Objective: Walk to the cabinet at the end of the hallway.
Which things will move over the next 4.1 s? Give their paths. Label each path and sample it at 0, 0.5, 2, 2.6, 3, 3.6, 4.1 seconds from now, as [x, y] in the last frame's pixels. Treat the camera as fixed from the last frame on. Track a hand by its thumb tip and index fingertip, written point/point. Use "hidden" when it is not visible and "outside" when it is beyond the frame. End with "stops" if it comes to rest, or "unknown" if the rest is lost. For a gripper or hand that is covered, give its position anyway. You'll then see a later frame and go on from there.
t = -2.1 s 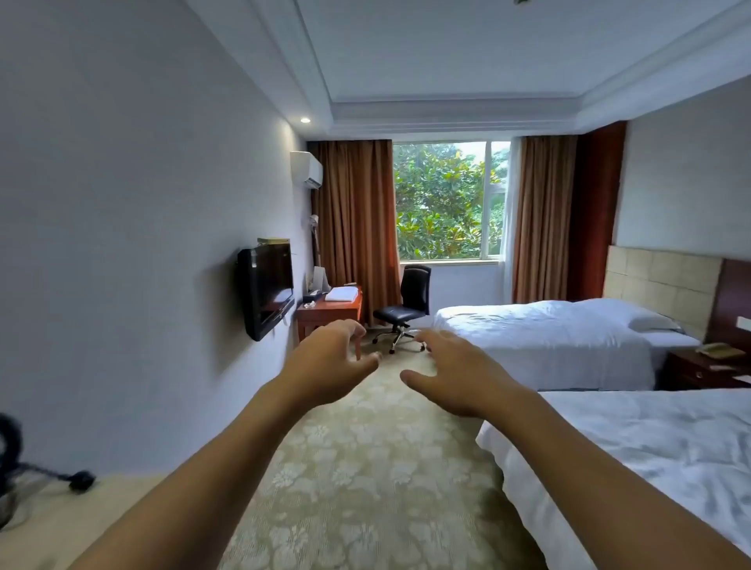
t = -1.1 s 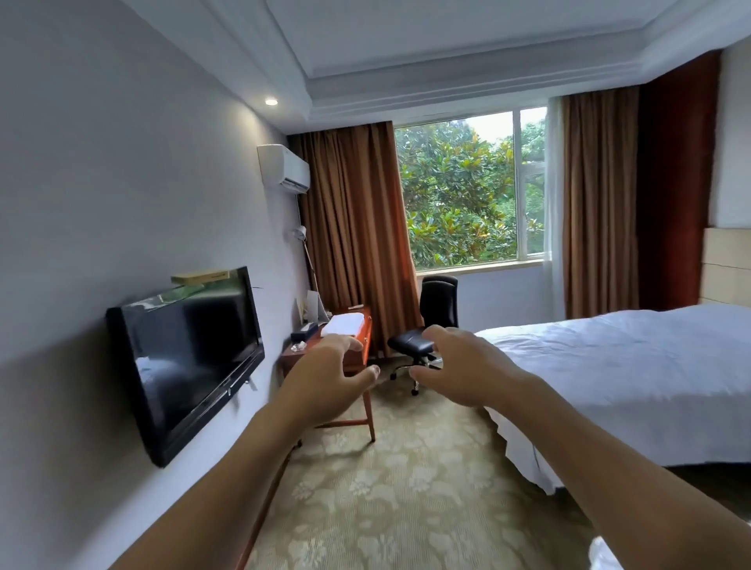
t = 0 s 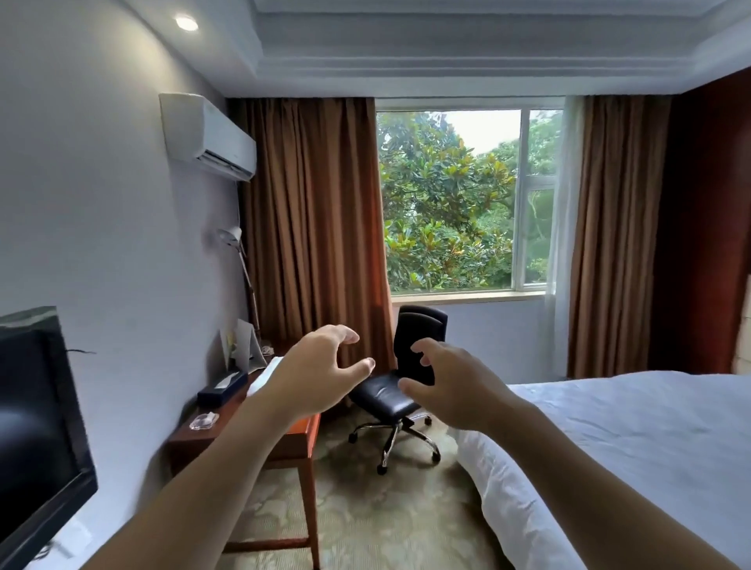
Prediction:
left hand: [369, 358]/[357, 333] [273, 322]/[256, 310] unknown
right hand: [396, 375]/[408, 341] [306, 317]/[310, 302] unknown

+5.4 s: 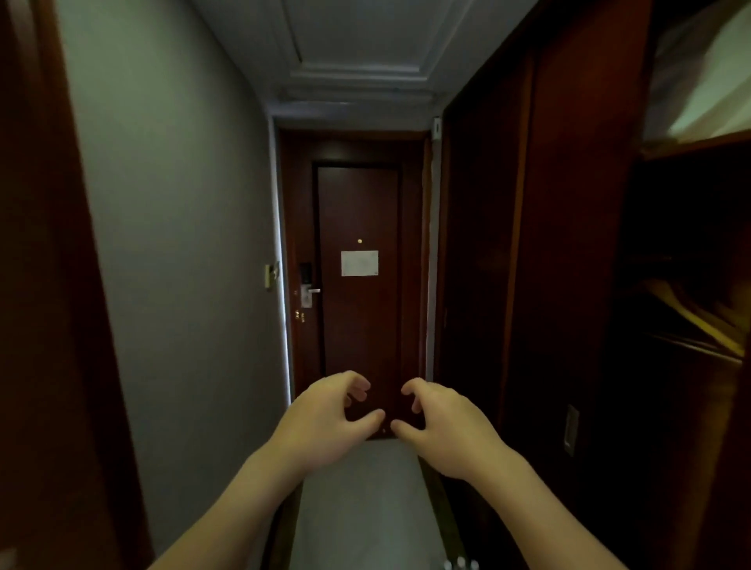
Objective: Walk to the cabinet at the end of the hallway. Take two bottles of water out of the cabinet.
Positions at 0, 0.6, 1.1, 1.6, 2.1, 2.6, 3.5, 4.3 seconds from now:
clear water bottle with white cap: hidden hidden hidden [442, 440] [442, 440] outside [468, 326] [508, 297]
clear water bottle with white cap: hidden hidden hidden outside outside outside [470, 310] [503, 286]
left hand: [389, 407]/[378, 378] [428, 323]/[421, 315] [423, 315]/[421, 310] [451, 412]/[451, 408] outside outside [474, 327]/[475, 319] [517, 294]/[518, 287]
right hand: [390, 414]/[399, 378] [428, 324]/[434, 312] [425, 315]/[433, 306] [459, 417]/[468, 413] outside outside [480, 326]/[490, 320] [520, 296]/[537, 291]

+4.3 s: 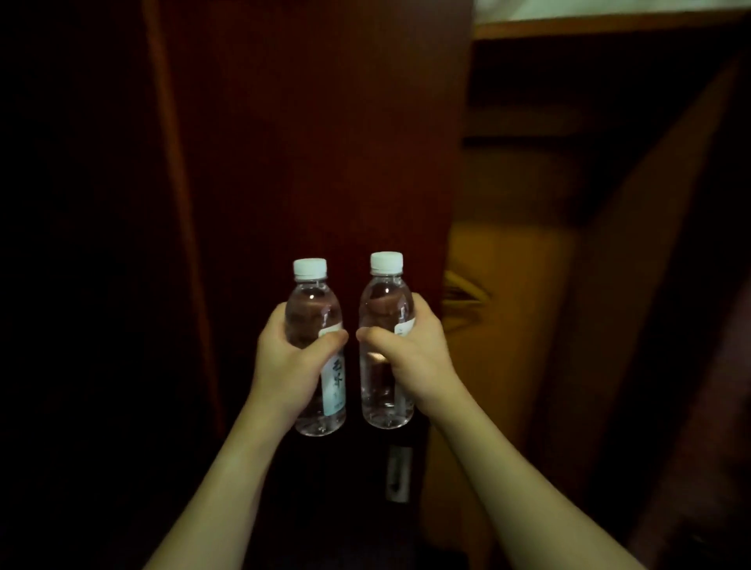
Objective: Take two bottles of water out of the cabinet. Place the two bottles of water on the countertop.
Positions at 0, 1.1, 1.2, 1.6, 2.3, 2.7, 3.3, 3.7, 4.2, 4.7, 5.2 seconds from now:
clear water bottle with white cap: [316, 350] hidden hidden hidden hidden hidden outside outside outside outside outside
clear water bottle with white cap: [386, 343] hidden hidden hidden hidden hidden outside outside outside outside outside

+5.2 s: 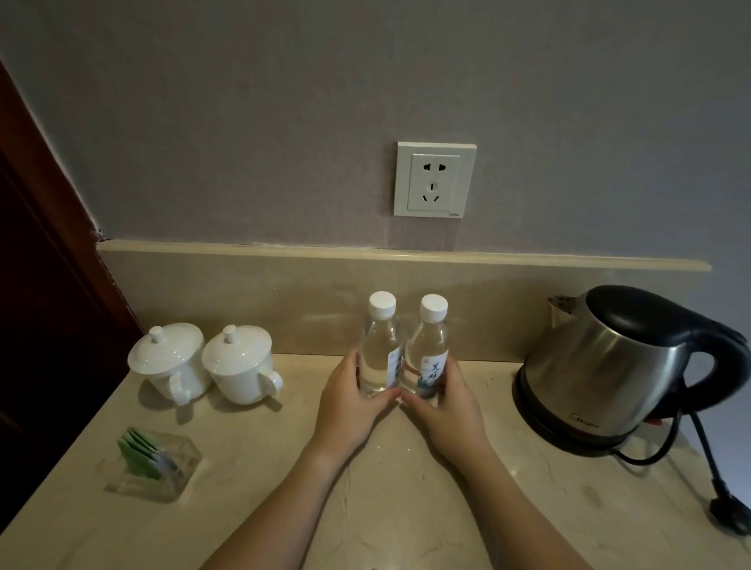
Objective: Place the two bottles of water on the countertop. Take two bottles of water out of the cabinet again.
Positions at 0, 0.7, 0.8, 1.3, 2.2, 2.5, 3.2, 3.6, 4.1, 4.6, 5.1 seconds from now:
left hand: [406, 392]/[379, 353] [399, 384]/[372, 348] [395, 384]/[373, 348] [392, 382]/[372, 350] unknown
right hand: [396, 394]/[420, 355] [402, 384]/[430, 350] [404, 384]/[430, 349] [403, 383]/[425, 348] outside unknown

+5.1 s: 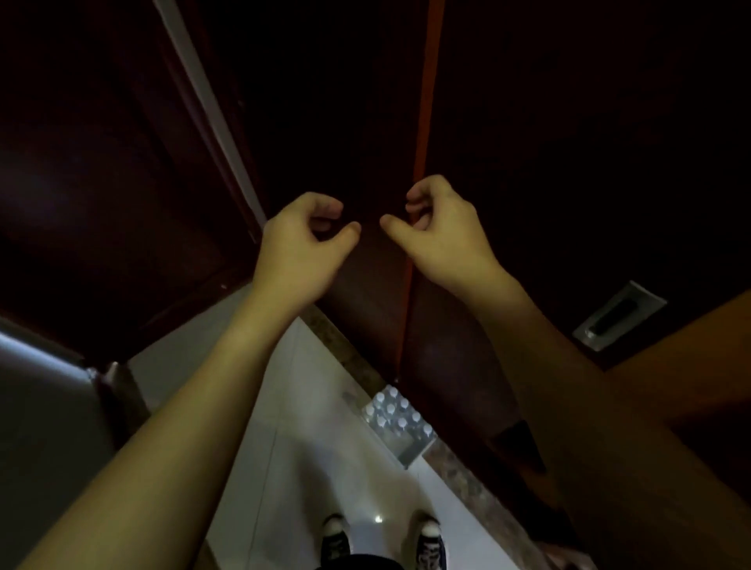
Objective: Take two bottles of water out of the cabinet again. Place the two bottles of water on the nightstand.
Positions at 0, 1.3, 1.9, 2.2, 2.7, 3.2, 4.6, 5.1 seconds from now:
clear water bottle with white cap: [381, 427] [379, 429] [367, 276] outside outside hidden hidden hidden
clear water bottle with white cap: [400, 428] [396, 430] [407, 274] outside hidden hidden hidden hidden
left hand: [358, 223]/[346, 205] [387, 428]/[383, 417] [385, 288]/[369, 258] outside outside unknown
right hand: [383, 215]/[406, 198] [386, 424]/[394, 418] [385, 279]/[404, 251] outside unknown

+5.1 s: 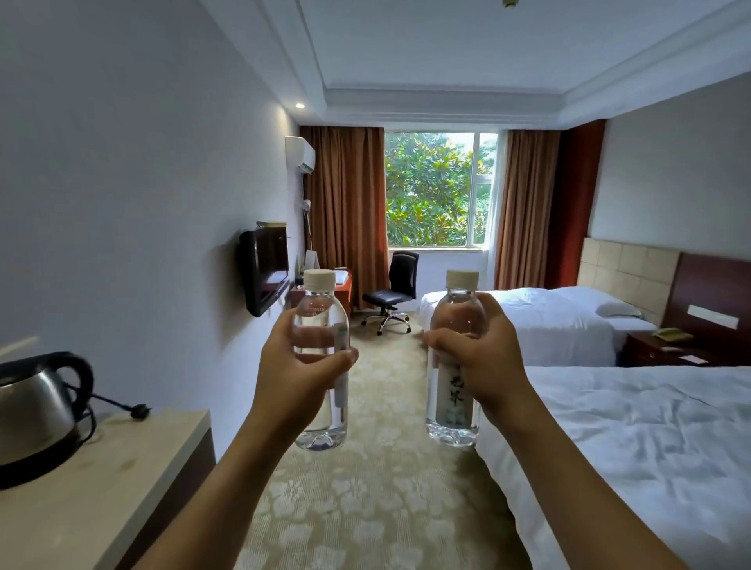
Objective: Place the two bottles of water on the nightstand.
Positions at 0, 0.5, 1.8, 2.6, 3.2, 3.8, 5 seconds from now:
clear water bottle with white cap: [320, 362] [328, 282] [356, 234] [381, 227] [410, 227] [464, 233] [573, 236]
clear water bottle with white cap: [456, 360] [394, 284] [380, 237] [398, 227] [421, 228] [471, 235] [581, 238]
left hand: [351, 351]/[326, 309] [343, 273]/[333, 258] [362, 231]/[357, 226] [386, 224]/[383, 221] [414, 225]/[413, 222] [466, 232]/[469, 228] [576, 236]/[578, 231]
right hand: [425, 338]/[445, 311] [381, 272]/[391, 259] [374, 235]/[378, 230] [394, 225]/[397, 221] [419, 226]/[422, 222] [473, 232]/[475, 227] [580, 236]/[585, 233]

